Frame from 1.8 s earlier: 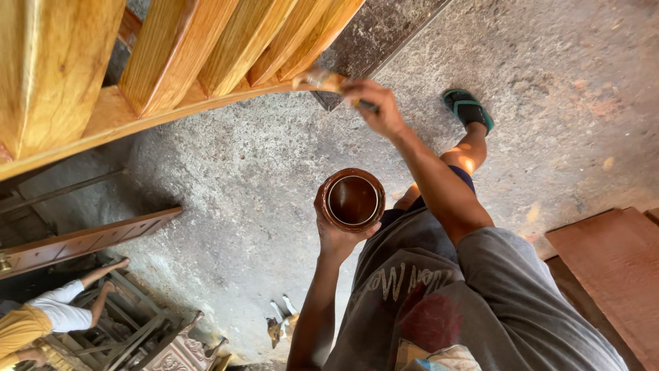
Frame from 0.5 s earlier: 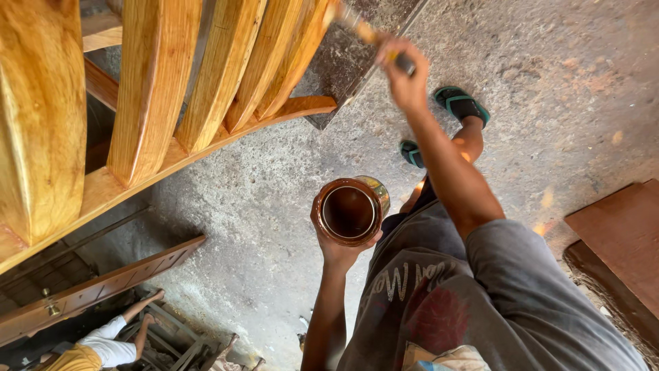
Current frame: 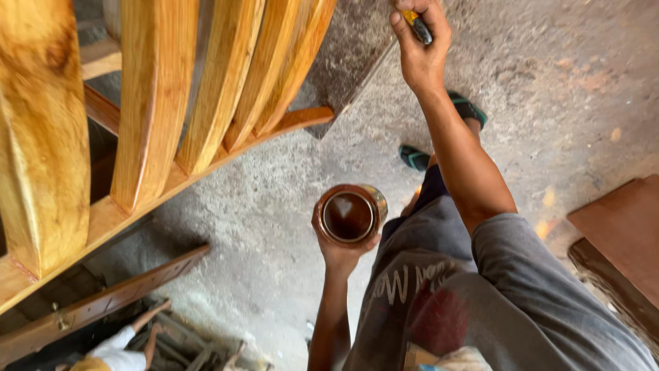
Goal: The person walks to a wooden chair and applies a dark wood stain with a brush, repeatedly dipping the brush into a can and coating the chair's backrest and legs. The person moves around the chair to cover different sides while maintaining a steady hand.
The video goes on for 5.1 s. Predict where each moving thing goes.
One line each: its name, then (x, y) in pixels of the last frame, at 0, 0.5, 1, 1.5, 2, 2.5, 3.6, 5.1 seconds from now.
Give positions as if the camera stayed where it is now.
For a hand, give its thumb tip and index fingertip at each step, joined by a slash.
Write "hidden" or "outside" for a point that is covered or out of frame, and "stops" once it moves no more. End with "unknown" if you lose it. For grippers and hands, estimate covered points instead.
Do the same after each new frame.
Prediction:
open can of dark wood stain: (349, 215) (352, 213) (356, 213) (346, 214) (339, 214) (325, 223) (322, 221) (330, 170)
yellow-handled paintbrush: (408, 14) (375, 24) (369, 49) (354, 47) outside outside outside outside
left hand: (380, 237)/(329, 203) (381, 234)/(331, 199) (384, 235)/(335, 199) (377, 234)/(325, 203) (370, 230)/(315, 207) (355, 225)/(298, 219) (353, 231)/(296, 221) (366, 179)/(297, 159)
right hand: (390, 12)/(398, 8) (372, 39)/(380, 33) (376, 44)/(381, 37) (365, 65)/(363, 69) (368, 1)/(363, 4) outside outside unknown

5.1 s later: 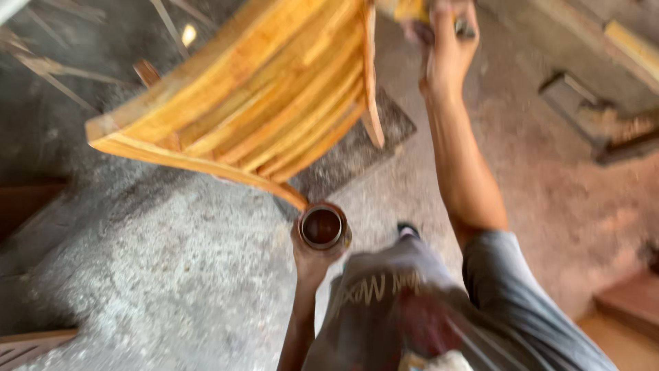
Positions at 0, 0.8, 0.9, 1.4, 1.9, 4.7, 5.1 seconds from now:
open can of dark wood stain: (322, 227) (351, 225) (354, 223) (357, 224) (364, 224) (375, 285) (407, 264)
yellow-handled paintbrush: (420, 12) (402, 55) (389, 77) (388, 67) outside hidden (540, 181)
left hand: (346, 241)/(301, 212) (377, 238)/(327, 217) (381, 234)/(329, 215) (385, 236)/(331, 219) (393, 235)/(339, 223) (405, 295)/(349, 285) (435, 281)/(377, 260)
right hand: outside/(445, 4) (408, 54)/(410, 60) (403, 56)/(407, 62) (401, 59)/(404, 67) outside unknown

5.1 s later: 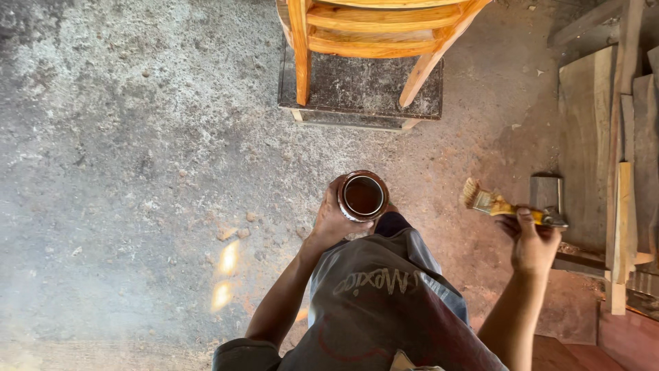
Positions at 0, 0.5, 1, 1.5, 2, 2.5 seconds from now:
open can of dark wood stain: (362, 196) (415, 194) (462, 197) (463, 197) (430, 182) (393, 162)
yellow-handled paintbrush: (510, 209) (506, 171) (491, 181) (489, 181) (508, 167) (479, 109)
left hand: (372, 224)/(341, 176) (421, 222)/(392, 173) (471, 225)/(442, 173) (472, 224)/(443, 175) (441, 208)/(407, 162) (409, 187)/(373, 144)
right hand: (527, 207)/(525, 206) (509, 166)/(508, 163) (486, 183)/(500, 181) (487, 180)/(494, 182) (519, 156)/(513, 154) (485, 122)/(489, 112)

